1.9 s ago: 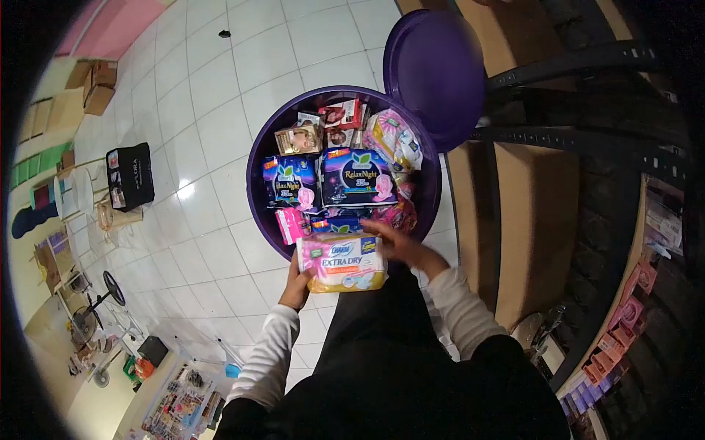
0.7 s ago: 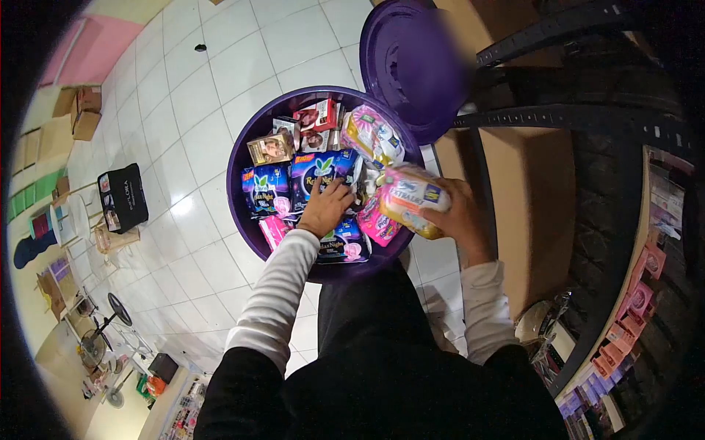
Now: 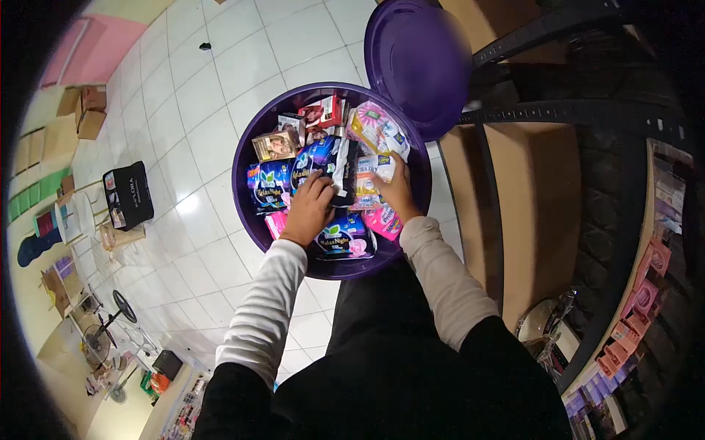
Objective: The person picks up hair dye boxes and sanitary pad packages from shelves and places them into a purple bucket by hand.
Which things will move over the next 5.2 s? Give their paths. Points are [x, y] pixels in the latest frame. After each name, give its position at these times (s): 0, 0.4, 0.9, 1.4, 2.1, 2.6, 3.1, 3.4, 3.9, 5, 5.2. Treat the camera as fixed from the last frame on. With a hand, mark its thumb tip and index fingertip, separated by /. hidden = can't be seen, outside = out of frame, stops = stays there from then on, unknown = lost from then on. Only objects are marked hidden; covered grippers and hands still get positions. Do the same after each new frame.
white, pink and yellow Extra Dry pad pack: [372, 181] [377, 177] [366, 199] [365, 210] [389, 187] stops
large dark blue Relax Night pad pack: [323, 168] [327, 163] [332, 154] [335, 157] [344, 175] [334, 170] [323, 171] [326, 175] [322, 182] [328, 174] [329, 179]
left hand: [330, 210]/[334, 189] [348, 205]/[354, 182] [343, 185]/[347, 165] [353, 187]/[365, 166] [342, 191]/[339, 159] [336, 197]/[329, 168] [334, 209]/[311, 167] [342, 206]/[304, 147] [333, 196]/[298, 176] [346, 218]/[337, 181] [337, 253]/[330, 220]
right hand: [372, 178]/[392, 154] [372, 191]/[389, 162] [373, 214]/[386, 182] [376, 231]/[393, 194] [371, 196]/[356, 158] [344, 197]/[342, 163] [346, 188]/[329, 185] [360, 184]/[349, 177] [334, 171]/[344, 143] [339, 193]/[346, 162] [394, 231]/[404, 205]

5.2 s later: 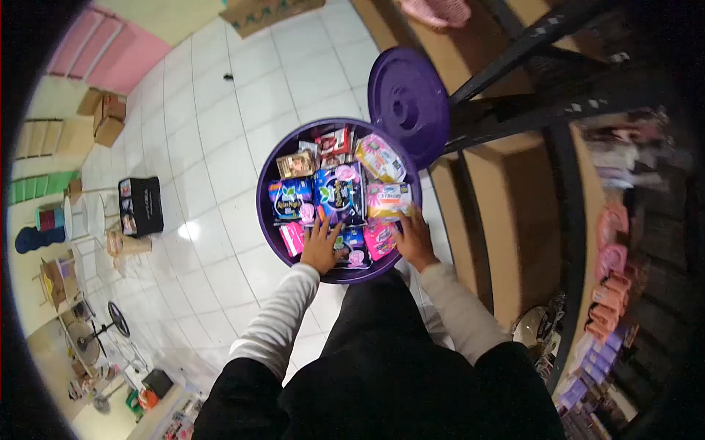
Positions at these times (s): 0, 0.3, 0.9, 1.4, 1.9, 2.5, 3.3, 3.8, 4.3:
left hand: [346, 251]/[341, 223] [322, 310]/[319, 284] [466, 321]/[491, 310] unknown
right hand: [393, 232]/[400, 210] [462, 315]/[472, 296] unknown

